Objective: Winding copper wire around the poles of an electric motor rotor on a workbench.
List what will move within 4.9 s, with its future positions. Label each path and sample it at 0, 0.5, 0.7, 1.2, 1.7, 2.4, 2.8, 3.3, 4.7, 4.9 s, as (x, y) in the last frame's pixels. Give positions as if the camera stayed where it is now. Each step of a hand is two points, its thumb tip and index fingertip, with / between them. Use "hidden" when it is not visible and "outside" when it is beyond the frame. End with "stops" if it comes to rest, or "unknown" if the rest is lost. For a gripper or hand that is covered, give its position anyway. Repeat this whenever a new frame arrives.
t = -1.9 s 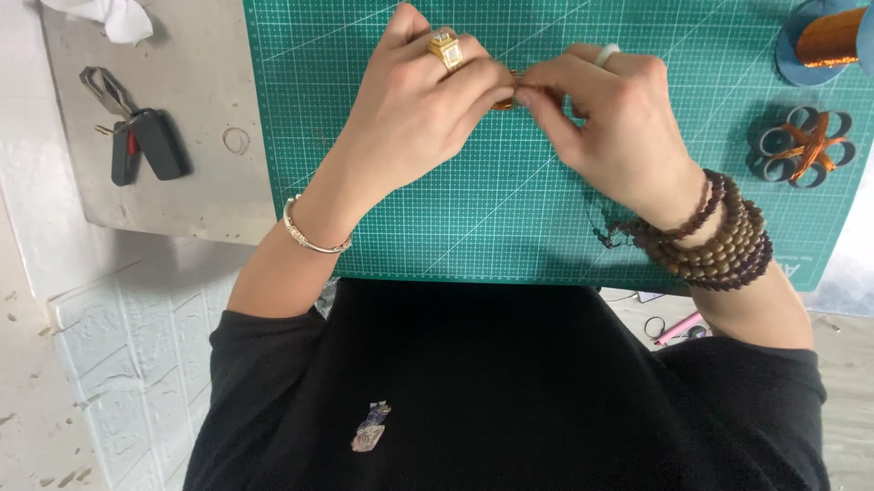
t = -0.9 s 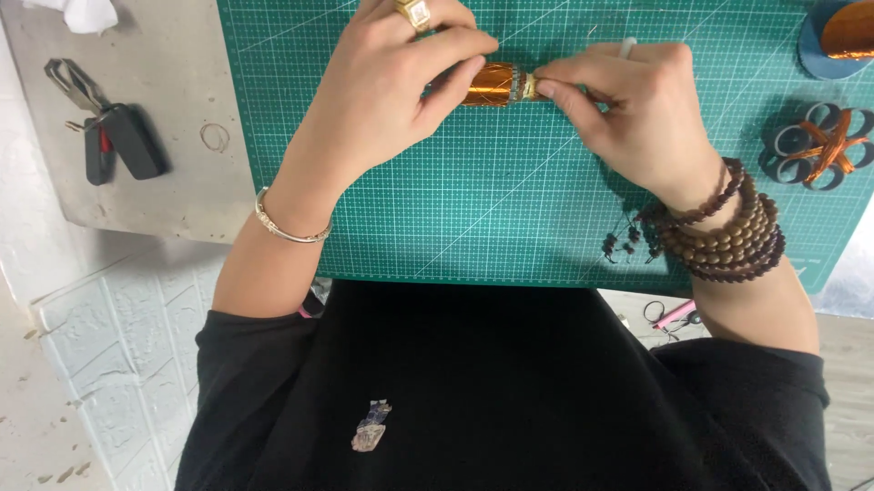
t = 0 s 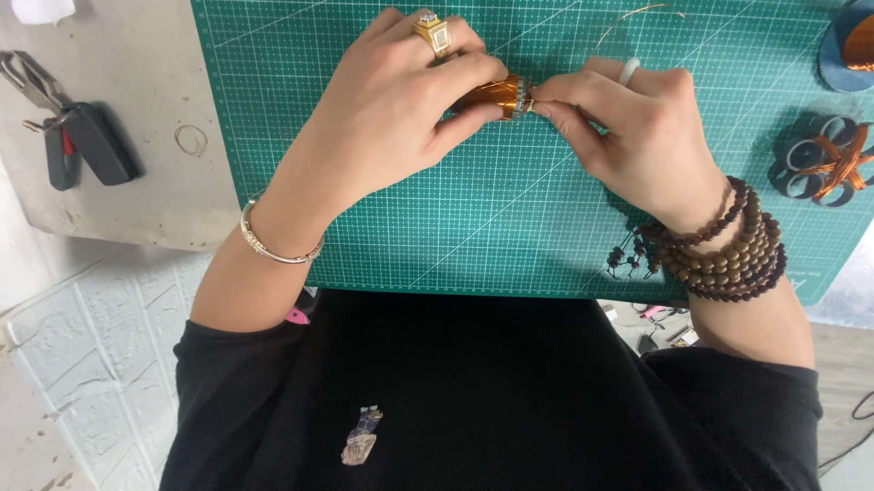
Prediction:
copper-wound motor rotor: (496, 95) (492, 97) (493, 98) (494, 97) (491, 98) (522, 108) hidden hidden (508, 103) (506, 105)
thin copper wire strand: (617, 19) (599, 43) hidden hidden hidden hidden (651, 26) hidden (653, 30) (657, 30)
left hand: (503, 105)/(493, 78) (506, 127)/(501, 73) (504, 127)/(501, 74) (507, 126)/(499, 71) (506, 128)/(501, 75) (526, 105)/(507, 119) (521, 99)/(510, 122) (524, 108)/(516, 108) (510, 117)/(502, 104) (512, 118)/(504, 102)

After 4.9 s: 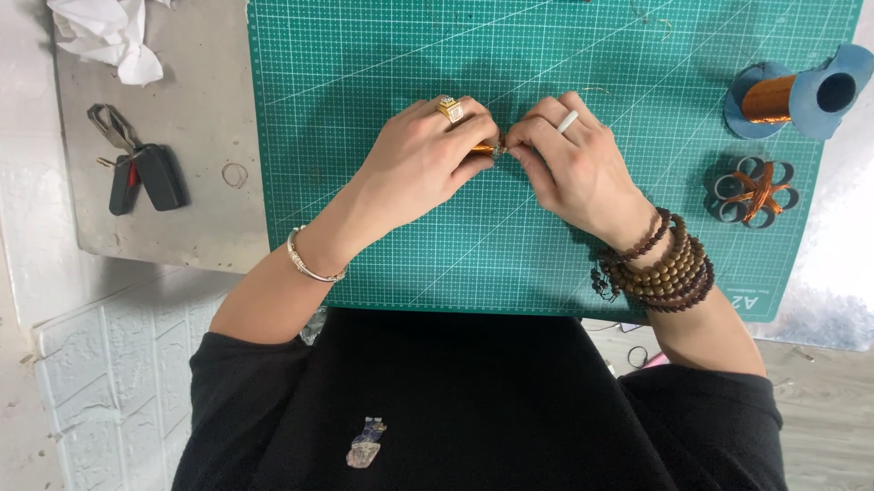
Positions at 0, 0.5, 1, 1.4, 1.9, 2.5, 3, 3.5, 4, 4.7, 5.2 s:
thin copper wire strand: (587, 90) (588, 91) hidden hidden hidden hidden (537, 139) (595, 110) (538, 136) (531, 131) (522, 135)
left hand: (490, 156)/(483, 143) (489, 157)/(483, 143) (490, 157)/(481, 142) (489, 158)/(481, 142) (488, 158)/(480, 141) (490, 158)/(481, 142) (489, 159)/(485, 136) (508, 142)/(498, 144) (471, 123)/(467, 129) (481, 141)/(472, 127) (482, 143)/(474, 129)
right hand: (514, 141)/(517, 142) (508, 141)/(509, 144) (513, 141)/(520, 143) (516, 140)/(522, 146) (521, 136)/(527, 145) (511, 142)/(516, 145) (542, 130)/(547, 137) (514, 148)/(520, 148) (540, 136)/(541, 138) (536, 131)/(538, 134) (525, 135)/(529, 136)

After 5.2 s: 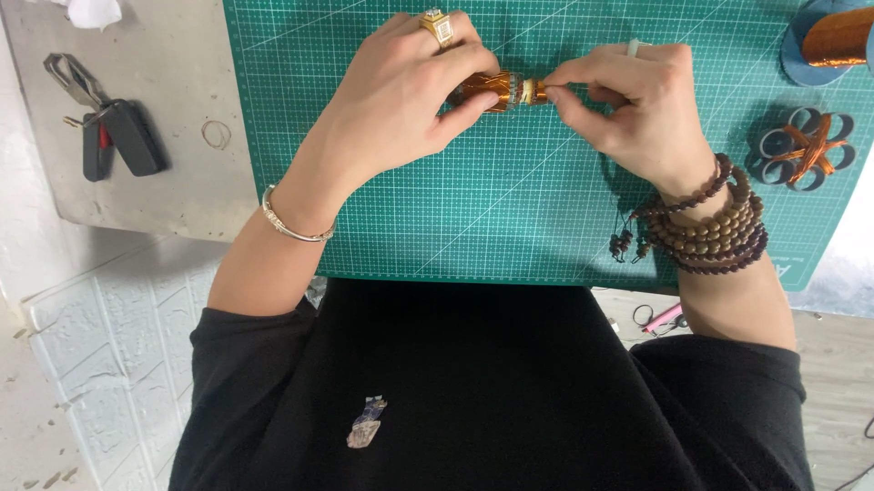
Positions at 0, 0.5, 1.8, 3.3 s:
thin copper wire strand: (544, 85) (538, 86) (641, 40) (527, 92)
right hand: (547, 84)/(551, 85) (543, 87)/(544, 88) (527, 95)/(529, 87) (533, 98)/(537, 98)

